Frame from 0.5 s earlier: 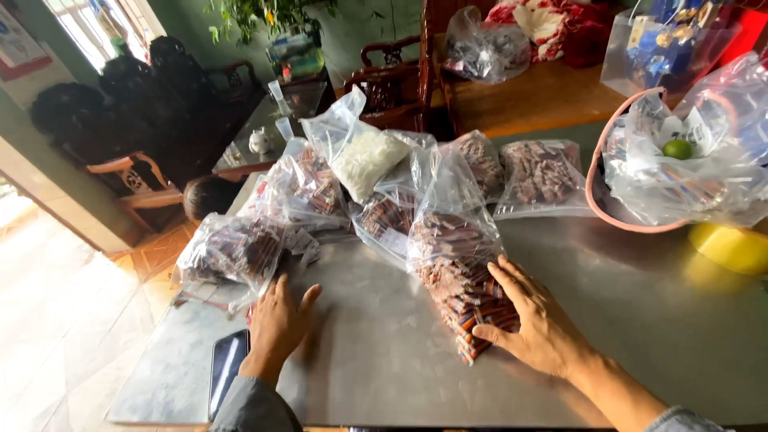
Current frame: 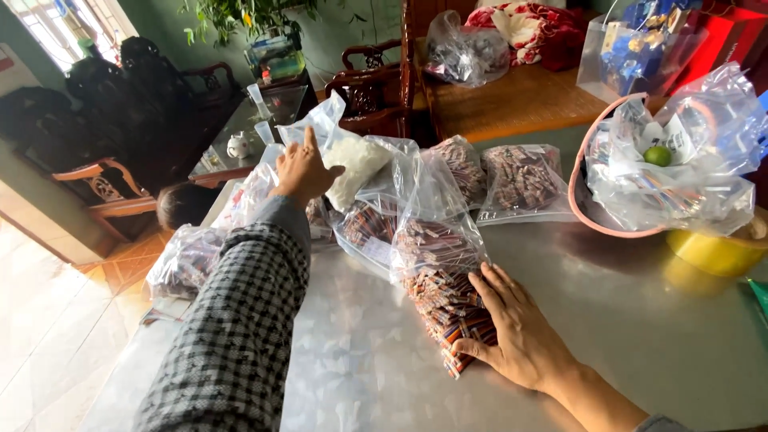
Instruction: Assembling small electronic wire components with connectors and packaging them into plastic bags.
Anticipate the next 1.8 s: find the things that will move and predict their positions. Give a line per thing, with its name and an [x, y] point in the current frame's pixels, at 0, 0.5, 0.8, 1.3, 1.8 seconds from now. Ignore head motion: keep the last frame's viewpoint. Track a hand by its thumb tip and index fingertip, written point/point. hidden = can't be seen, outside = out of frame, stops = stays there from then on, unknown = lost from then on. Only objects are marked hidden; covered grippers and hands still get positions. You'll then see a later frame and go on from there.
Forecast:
clear plastic bag of white connectors: [353, 164] [347, 188] [325, 237] [315, 279] [317, 296]
left hand: [344, 169]/[306, 123] [334, 190]/[328, 202] [325, 206]/[296, 165] [310, 239]/[268, 261] [319, 238]/[312, 239]

